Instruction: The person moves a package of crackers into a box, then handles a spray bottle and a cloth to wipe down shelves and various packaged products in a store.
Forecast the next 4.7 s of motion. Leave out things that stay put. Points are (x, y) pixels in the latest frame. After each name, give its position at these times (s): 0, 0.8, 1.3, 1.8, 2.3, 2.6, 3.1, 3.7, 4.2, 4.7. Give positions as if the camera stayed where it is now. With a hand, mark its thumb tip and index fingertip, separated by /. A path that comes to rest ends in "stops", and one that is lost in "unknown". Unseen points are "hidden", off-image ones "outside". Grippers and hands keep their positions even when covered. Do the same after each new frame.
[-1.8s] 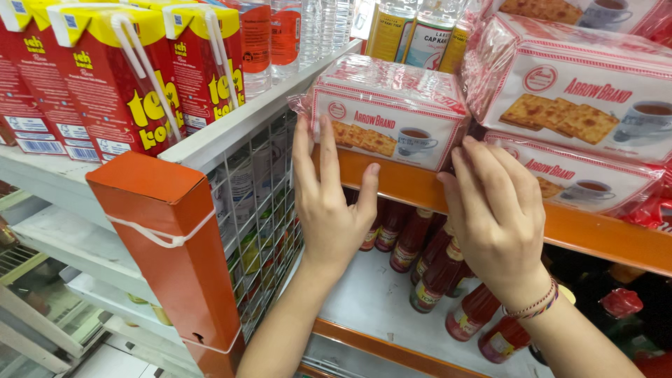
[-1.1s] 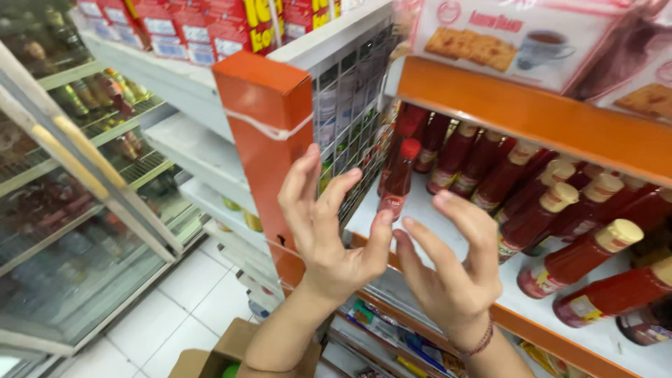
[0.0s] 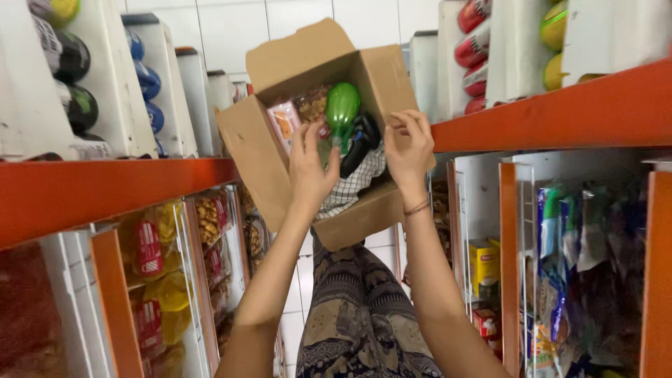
red and white Arrow Brand cracker pack: (285, 125) (285, 125) (285, 125) (285, 125) (285, 125) (280, 101) (296, 99) (337, 123) (437, 203) outside
black and white checkered cloth: (353, 183) (352, 146) (315, 107) (305, 88) (310, 84) stops
black barcode scanner: (360, 143) (361, 118) (363, 126) (357, 121) (356, 119) (357, 119) (360, 130) hidden hidden hidden
left hand: (334, 149)/(318, 123) (336, 154)/(338, 142) (300, 124)/(300, 110) (322, 123)/(323, 104) (329, 135)/(326, 117) (303, 110)/(270, 94) (314, 111)/(296, 91) (341, 140)/(306, 115) (402, 193)/(377, 135) outside
right hand: (390, 127)/(394, 114) (350, 134)/(357, 130) (362, 149)/(362, 138) (354, 143)/(356, 133) (352, 143)/(356, 129) (350, 143)/(367, 124) (351, 156)/(370, 137) (369, 126)/(364, 114) (441, 223)/(457, 173) outside

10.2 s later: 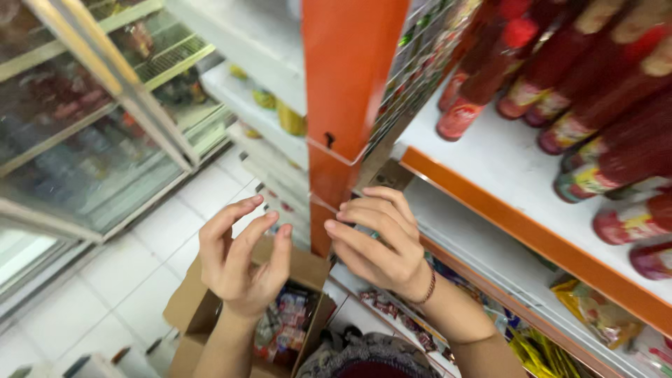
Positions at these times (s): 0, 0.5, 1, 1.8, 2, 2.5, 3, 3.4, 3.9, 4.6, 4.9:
black and white checkered cloth: hidden (207, 298) (202, 278) (158, 307) (161, 310) (159, 303) stops
green spray bottle: hidden hidden hidden (188, 277) (188, 277) (193, 280) (192, 295) (188, 298) (191, 294) (200, 295) (201, 298)
open cardboard box: (257, 315) (257, 315) (257, 315) (257, 315) (257, 315) (257, 315) (204, 303) (203, 299) (216, 290) (225, 291) (228, 292)
left hand: (285, 222)/(272, 215) (206, 309)/(192, 304) (225, 288)/(193, 295) (185, 312)/(173, 315) (197, 316)/(184, 319) (209, 297)/(205, 298) (199, 303)/(190, 303) (193, 307)/(186, 306) (198, 309)/(188, 308) (206, 312)/(197, 309) (207, 314)/(198, 311)
right hand: (336, 228)/(331, 220) (232, 274)/(224, 268) (232, 289)/(225, 269) (223, 306)/(218, 287) (225, 309)/(218, 288) (230, 301)/(222, 291) (241, 261)/(233, 251) (247, 266)/(242, 258) (251, 265)/(247, 257) (261, 267)/(257, 258) (267, 272)/(262, 261)

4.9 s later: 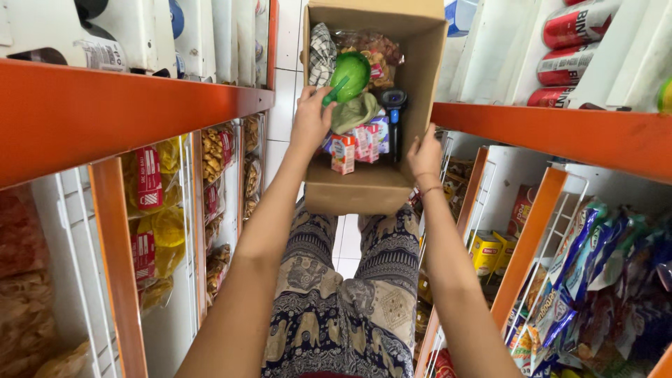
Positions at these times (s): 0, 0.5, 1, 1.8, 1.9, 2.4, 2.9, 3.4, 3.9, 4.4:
black and white checkered cloth: (321, 55) (321, 55) (272, 121) (211, 352) (255, 303) (305, 119) (353, 130) stops
green spray bottle: (349, 77) (328, 91) (363, 135) (348, 210) (361, 192) (393, 218) (355, 241) outside hidden hidden
open cardboard box: (370, 103) (341, 116) (329, 163) stops
left hand: (333, 104)/(331, 88) (318, 116)/(320, 101) (376, 165)/(377, 148) outside outside/(168, 357) (269, 156)/(250, 126) (304, 328)/(265, 209) unknown
right hand: (418, 138)/(431, 122) (389, 165)/(410, 143) (349, 185)/(392, 142) (298, 287)/(366, 227) (313, 269)/(391, 201) (361, 276)/(416, 219) (337, 293)/(363, 238) outside unknown

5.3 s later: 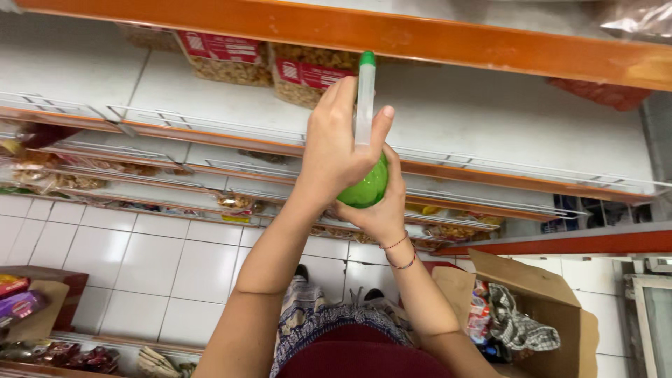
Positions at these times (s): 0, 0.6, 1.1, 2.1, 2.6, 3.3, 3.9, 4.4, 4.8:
green spray bottle: (363, 173) (257, 133) (167, 137) (228, 207) (289, 219) (422, 255) (529, 265) (561, 303) (543, 344)
left hand: (390, 109)/(364, 99) (262, 64)/(243, 49) (135, 59)/(123, 48) (219, 174)/(205, 153) (298, 197)/(291, 169) (455, 249)/(460, 221) (587, 267)/(600, 243) (615, 315)/(610, 304) (570, 348)/(573, 343)
right hand: (332, 198)/(374, 140) (234, 160)/(277, 110) (157, 170)/(188, 108) (212, 228)/(242, 188) (265, 227)/(303, 203) (388, 247)/(434, 242) (488, 250)/(544, 259) (532, 283)/(579, 308) (527, 331)/(566, 356)

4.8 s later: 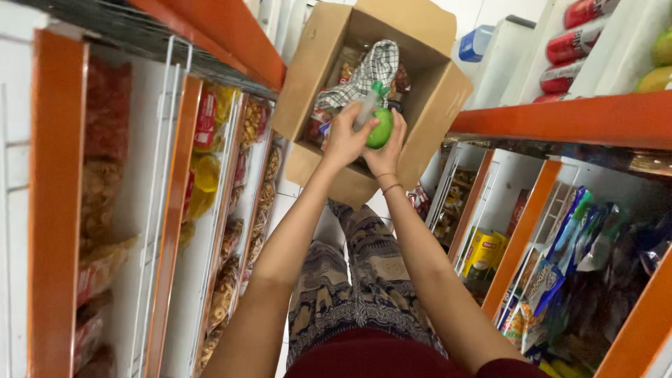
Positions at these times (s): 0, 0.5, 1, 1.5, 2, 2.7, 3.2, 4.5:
black and white checkered cloth: (364, 77) (369, 85) (360, 55) (369, 72) stops
green spray bottle: (377, 124) (398, 117) (412, 86) (401, 82) (412, 89) (428, 116) stops
olive green cloth: hidden hidden (368, 103) (374, 108) (390, 70) (379, 151) outside outside
left hand: (377, 120)/(374, 109) (375, 114)/(369, 84) (346, 81)/(348, 67) (367, 116)/(364, 108) (383, 79)/(377, 71) (384, 160)/(348, 99) outside unknown
right hand: (361, 135)/(394, 108) (397, 114)/(404, 111) (410, 83)/(416, 80) (391, 82)/(400, 74) (404, 102)/(422, 74) (386, 123)/(377, 111) (24, 258)/outside unknown

